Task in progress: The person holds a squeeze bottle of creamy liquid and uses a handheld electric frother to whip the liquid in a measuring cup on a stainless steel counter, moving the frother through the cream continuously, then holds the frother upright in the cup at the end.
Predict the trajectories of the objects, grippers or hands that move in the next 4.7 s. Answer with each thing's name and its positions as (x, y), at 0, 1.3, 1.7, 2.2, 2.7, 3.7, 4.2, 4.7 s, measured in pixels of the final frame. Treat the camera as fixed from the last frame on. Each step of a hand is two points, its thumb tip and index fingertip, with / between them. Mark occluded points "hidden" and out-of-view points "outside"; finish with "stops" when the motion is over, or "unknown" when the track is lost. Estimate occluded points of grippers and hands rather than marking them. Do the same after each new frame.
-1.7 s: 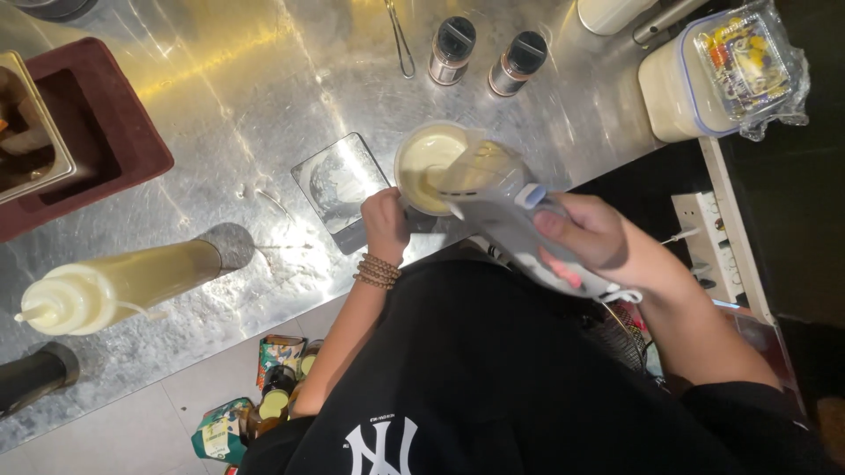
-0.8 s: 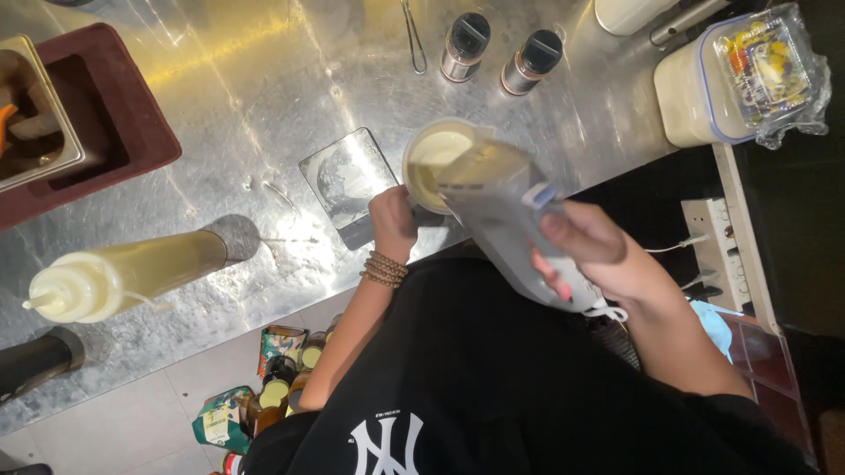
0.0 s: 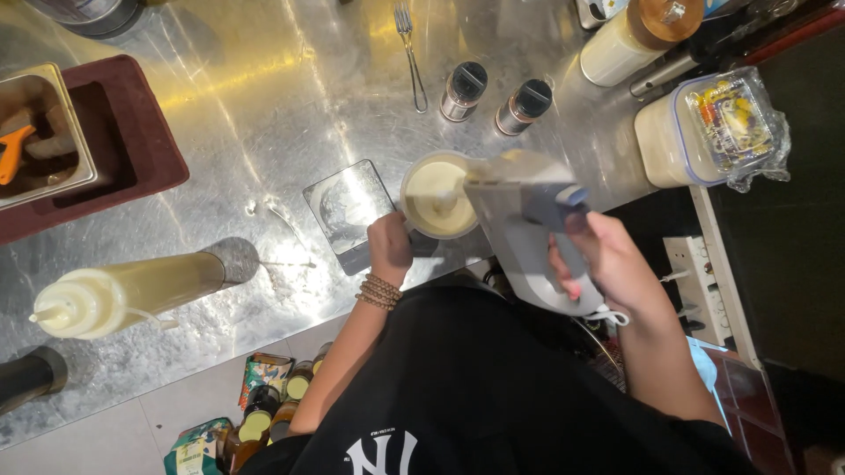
white and grey electric hand mixer: (531, 227) (525, 239) (526, 230) (510, 243) (518, 243) (531, 243) (541, 239) (527, 246)
right hand: (563, 226)/(552, 260) (560, 236)/(549, 265) (549, 238)/(554, 266) (557, 234)/(543, 255) (535, 252)/(535, 274) (565, 241)/(550, 271) (573, 238)/(558, 265) (551, 250)/(551, 281)

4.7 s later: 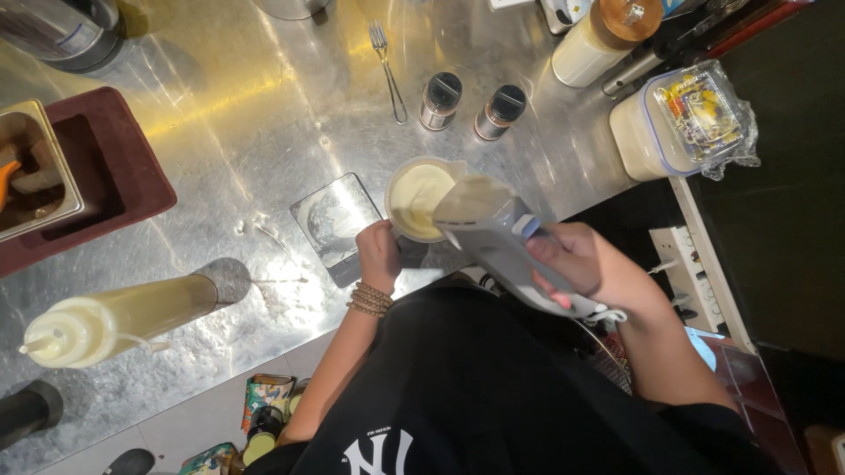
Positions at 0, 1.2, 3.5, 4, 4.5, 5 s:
white and grey electric hand mixer: (507, 243) (497, 237) hidden (532, 201) (465, 245) (461, 251)
clear plastic measuring cup: (426, 199) (425, 202) hidden (419, 176) (402, 185) (398, 191)
left hand: (384, 225)/(395, 233) (390, 230)/(395, 232) (577, 214)/(575, 209) (395, 213)/(393, 222) (367, 216)/(372, 226) (359, 217)/(369, 231)
right hand: (529, 245)/(534, 276) (531, 221)/(526, 252) unknown

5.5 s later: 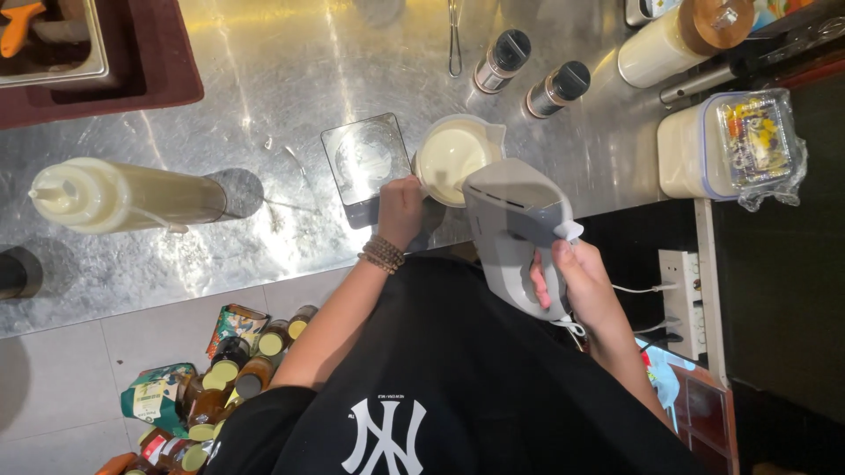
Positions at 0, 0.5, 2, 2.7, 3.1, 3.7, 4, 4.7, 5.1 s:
left hand: (417, 182)/(417, 193) (413, 180)/(417, 197) (415, 191)/(413, 199) (405, 188)/(416, 204) (409, 192)/(418, 200) (419, 195)/(410, 212) (421, 197)/(411, 211) (424, 199)/(418, 209) (427, 199)/(420, 208)

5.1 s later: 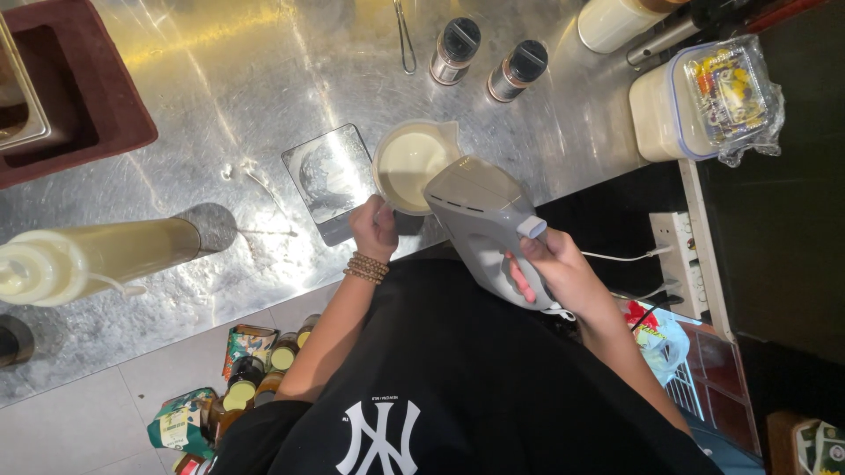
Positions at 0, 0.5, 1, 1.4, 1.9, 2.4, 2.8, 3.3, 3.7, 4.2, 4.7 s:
white and grey electric hand mixer: (487, 228) (488, 233) (490, 230) (492, 228) (497, 229) (495, 228) (493, 228) (490, 227) (498, 192) (499, 170) (502, 169)
right hand: (522, 238)/(510, 254) (524, 238)/(508, 255) (525, 235)/(511, 254) (528, 233)/(514, 255) (533, 235)/(521, 255) (532, 236)/(520, 255) (531, 236)/(519, 254) (523, 245)/(520, 266) (536, 177)/(532, 222) (527, 176)/(533, 211) (521, 175)/(530, 208)

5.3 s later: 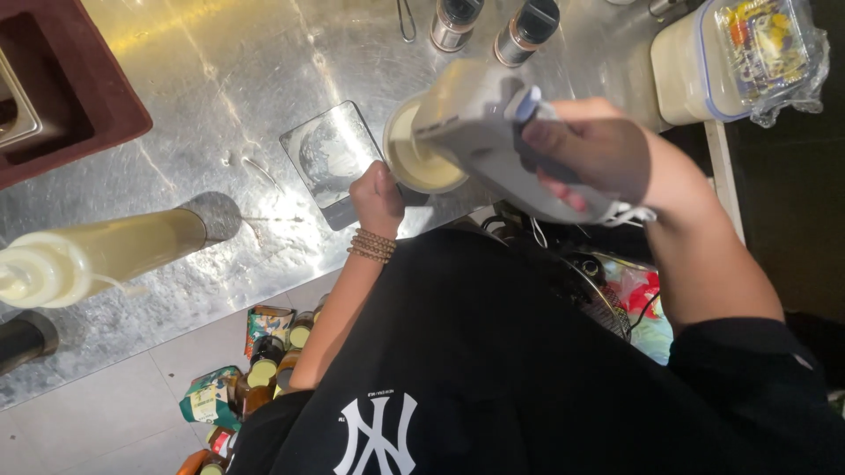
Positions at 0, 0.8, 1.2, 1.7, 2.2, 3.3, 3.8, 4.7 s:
white and grey electric hand mixer: (504, 139) (517, 149) (509, 154) (515, 151) (516, 177) (527, 190) stops
right hand: (527, 148)/(538, 181) (534, 146)/(548, 180) (551, 137)/(549, 183) (539, 152)/(546, 189) (540, 157)/(551, 195) (574, 183)/(552, 213) (577, 178)/(556, 208) (582, 179)/(556, 209)

